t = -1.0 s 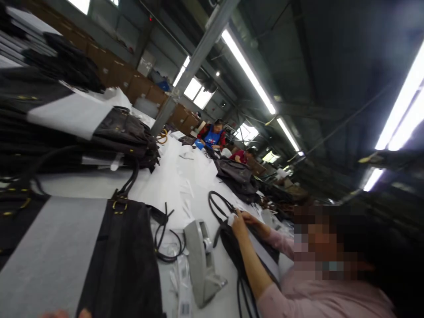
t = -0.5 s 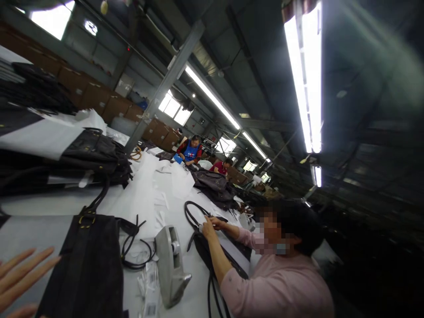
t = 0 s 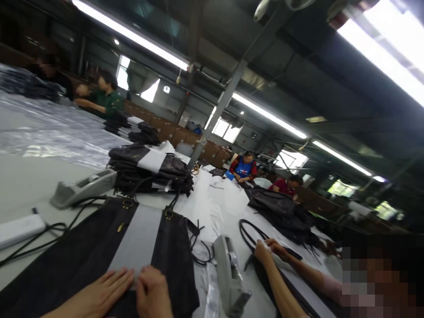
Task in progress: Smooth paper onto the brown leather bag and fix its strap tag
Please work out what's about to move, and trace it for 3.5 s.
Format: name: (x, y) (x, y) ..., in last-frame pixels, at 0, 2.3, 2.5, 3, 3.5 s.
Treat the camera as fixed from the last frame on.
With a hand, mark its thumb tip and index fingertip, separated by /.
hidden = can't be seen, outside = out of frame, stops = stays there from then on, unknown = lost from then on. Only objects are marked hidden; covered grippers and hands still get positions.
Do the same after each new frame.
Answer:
white tissue paper strip: (136, 247) (133, 256) (132, 257) (132, 257) (132, 250)
right hand: (142, 280)/(135, 274) (147, 258)/(142, 269) (146, 258)/(142, 268) (148, 252)/(152, 246) (131, 256)/(134, 242)

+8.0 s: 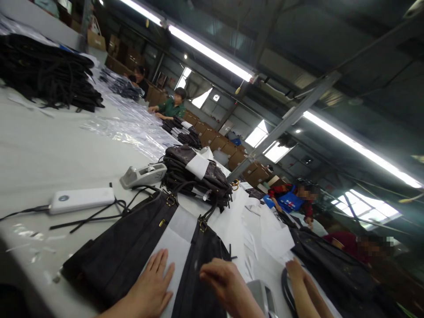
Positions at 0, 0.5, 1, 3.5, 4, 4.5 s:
right hand: (203, 275)/(202, 285) (176, 231)/(173, 233) (171, 222)/(178, 220) unknown

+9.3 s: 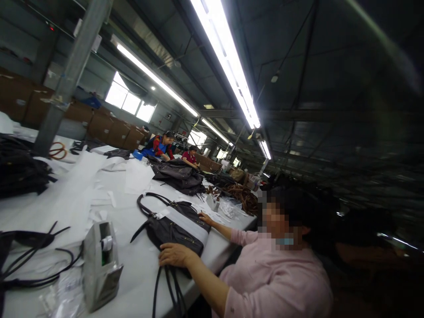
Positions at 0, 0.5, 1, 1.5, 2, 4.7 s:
dark brown leather bag: (8, 261) (8, 261) (8, 261) (8, 261) (8, 261) outside
right hand: (163, 251)/(164, 258) outside unknown

